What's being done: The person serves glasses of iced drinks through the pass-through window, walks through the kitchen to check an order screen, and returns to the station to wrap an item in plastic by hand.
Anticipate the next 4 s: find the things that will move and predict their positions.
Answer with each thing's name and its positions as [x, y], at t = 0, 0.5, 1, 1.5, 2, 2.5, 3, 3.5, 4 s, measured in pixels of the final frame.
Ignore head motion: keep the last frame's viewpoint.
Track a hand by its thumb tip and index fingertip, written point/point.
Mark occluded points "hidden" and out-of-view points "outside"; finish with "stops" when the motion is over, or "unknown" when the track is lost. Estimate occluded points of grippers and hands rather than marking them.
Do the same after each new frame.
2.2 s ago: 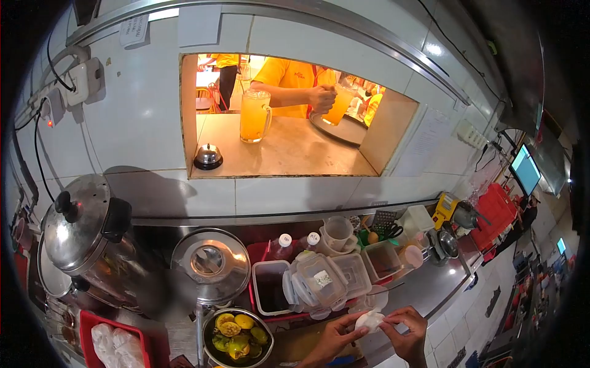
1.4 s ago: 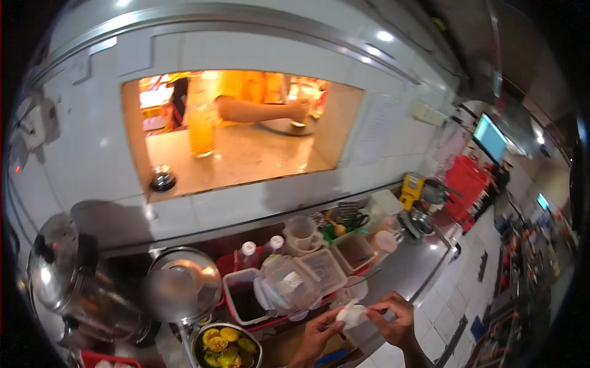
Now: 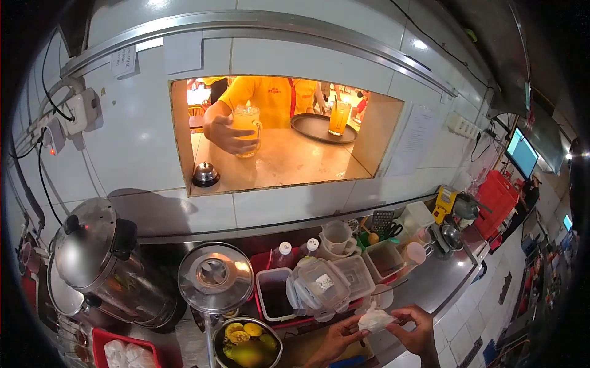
left hand: [366, 331]/[367, 315] [367, 330]/[369, 316] [364, 327]/[363, 316] [361, 325]/[368, 312] [360, 323]/[362, 311] [358, 323]/[359, 310] stops

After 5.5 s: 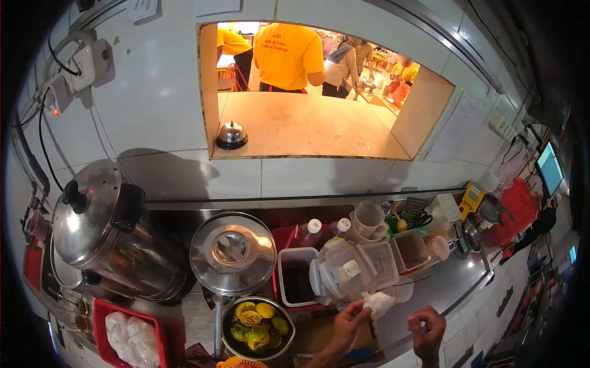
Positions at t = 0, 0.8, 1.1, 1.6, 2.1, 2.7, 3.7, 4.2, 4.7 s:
small white plastic bag: [378, 304] [398, 304] [413, 296] [418, 289] [415, 294] [418, 295] [415, 297] [410, 301] [408, 299]
left hand: [367, 309]/[370, 301] [368, 308]/[380, 304] [365, 307]/[376, 304] [383, 315]/[392, 305] [398, 333]/[414, 332] [399, 331]/[408, 326] [406, 335]/[409, 342] [406, 330]/[409, 339] [408, 338]/[407, 340]
right hand: [412, 317]/[413, 319] [393, 325]/[392, 311] [408, 317]/[408, 299] [406, 329]/[420, 290] [415, 346]/[417, 292] [416, 338]/[422, 293] [396, 336]/[418, 296] [392, 337]/[410, 302] [393, 335]/[400, 302]

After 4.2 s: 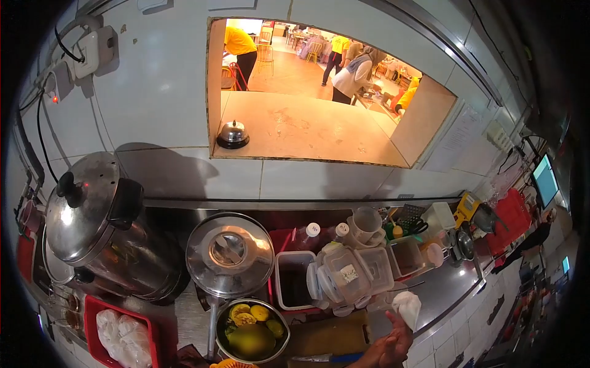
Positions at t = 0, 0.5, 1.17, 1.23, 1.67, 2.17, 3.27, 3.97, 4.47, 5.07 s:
left hand: [403, 334]/[406, 343] [405, 342]/[403, 344] [403, 341]/[403, 342] [403, 342]/[403, 342] [398, 337]/[400, 340] [400, 336]/[403, 340] [400, 344]/[406, 339] [396, 344]/[400, 343] [390, 335]/[397, 336] [392, 338]/[401, 338]
right hand: [390, 342]/[407, 307] [391, 339]/[398, 307] [387, 339]/[397, 308] [387, 339]/[397, 308] [387, 337]/[395, 307] [389, 339]/[396, 308] [385, 339]/[389, 313] stops

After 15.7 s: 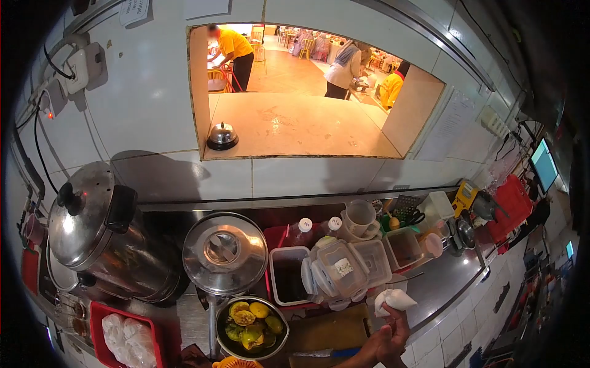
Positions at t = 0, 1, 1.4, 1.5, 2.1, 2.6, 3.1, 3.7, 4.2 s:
left hand: [397, 334]/[403, 333] [398, 334]/[404, 334] [395, 330]/[404, 333] [396, 330]/[403, 333] [396, 332]/[404, 329] [393, 331]/[402, 327] [388, 331]/[395, 324] [383, 327]/[392, 319] [375, 322]/[380, 310]

